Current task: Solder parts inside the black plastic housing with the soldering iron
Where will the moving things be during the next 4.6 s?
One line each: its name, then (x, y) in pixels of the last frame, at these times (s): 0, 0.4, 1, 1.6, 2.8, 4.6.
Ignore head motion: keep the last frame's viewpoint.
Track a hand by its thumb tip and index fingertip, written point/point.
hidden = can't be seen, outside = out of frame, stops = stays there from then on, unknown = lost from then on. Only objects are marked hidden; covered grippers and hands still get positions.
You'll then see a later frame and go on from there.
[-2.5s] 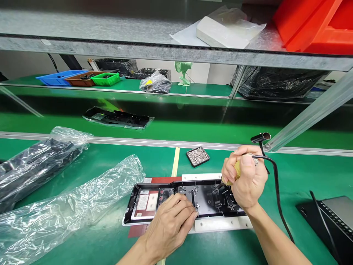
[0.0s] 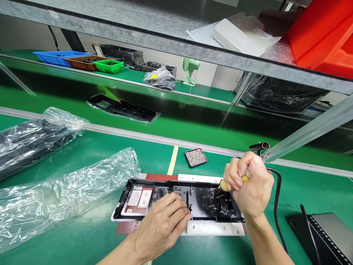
yellow-handled soldering iron: (236, 181) (235, 181) (235, 180) (236, 180) (236, 180) (243, 184)

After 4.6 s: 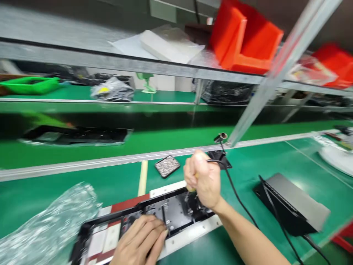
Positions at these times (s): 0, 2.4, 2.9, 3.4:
yellow-handled soldering iron: (194, 180) (197, 173) (195, 178) (191, 177)

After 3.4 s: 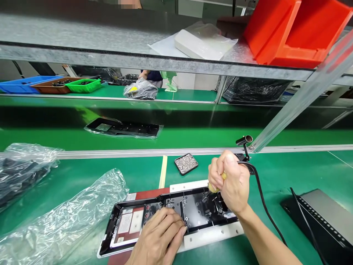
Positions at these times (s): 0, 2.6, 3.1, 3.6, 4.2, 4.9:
left hand: (181, 227)/(188, 228) (192, 225)/(185, 223) (190, 230)/(188, 217) (187, 225)/(185, 225) (183, 227)/(188, 226) (183, 227)/(188, 226)

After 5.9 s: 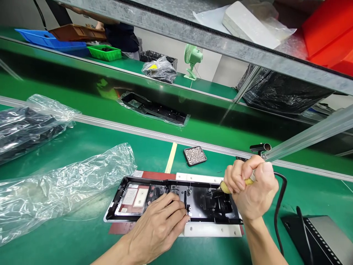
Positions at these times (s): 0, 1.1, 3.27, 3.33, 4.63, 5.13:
yellow-handled soldering iron: (237, 184) (237, 184) (245, 188) (246, 188) (238, 186) (237, 187)
right hand: (257, 159)/(248, 180) (260, 158)/(248, 179) (249, 160)/(243, 179) (253, 159)/(245, 181) (264, 160)/(247, 183) (265, 162)/(249, 185)

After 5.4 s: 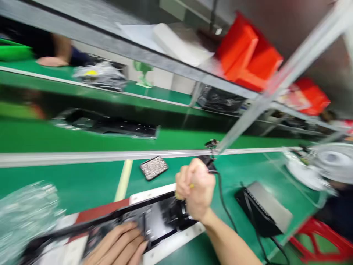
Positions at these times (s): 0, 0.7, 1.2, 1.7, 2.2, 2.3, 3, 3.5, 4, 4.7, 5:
left hand: (141, 247)/(151, 243) (141, 245)/(149, 239) (142, 240)/(148, 237) stops

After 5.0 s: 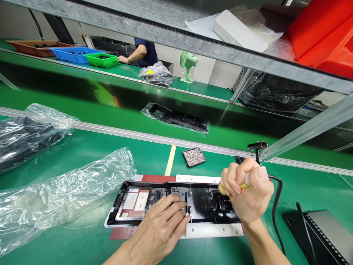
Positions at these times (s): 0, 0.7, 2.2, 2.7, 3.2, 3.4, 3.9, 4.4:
yellow-handled soldering iron: (234, 187) (234, 187) (234, 187) (234, 186) (234, 187) (235, 187) (237, 187) (257, 189)
right hand: (253, 160)/(242, 184) (252, 161)/(242, 185) (253, 160)/(242, 184) (251, 159)/(242, 182) (253, 160)/(243, 184) (253, 161)/(242, 183) (253, 164)/(248, 185) (288, 165)/(276, 190)

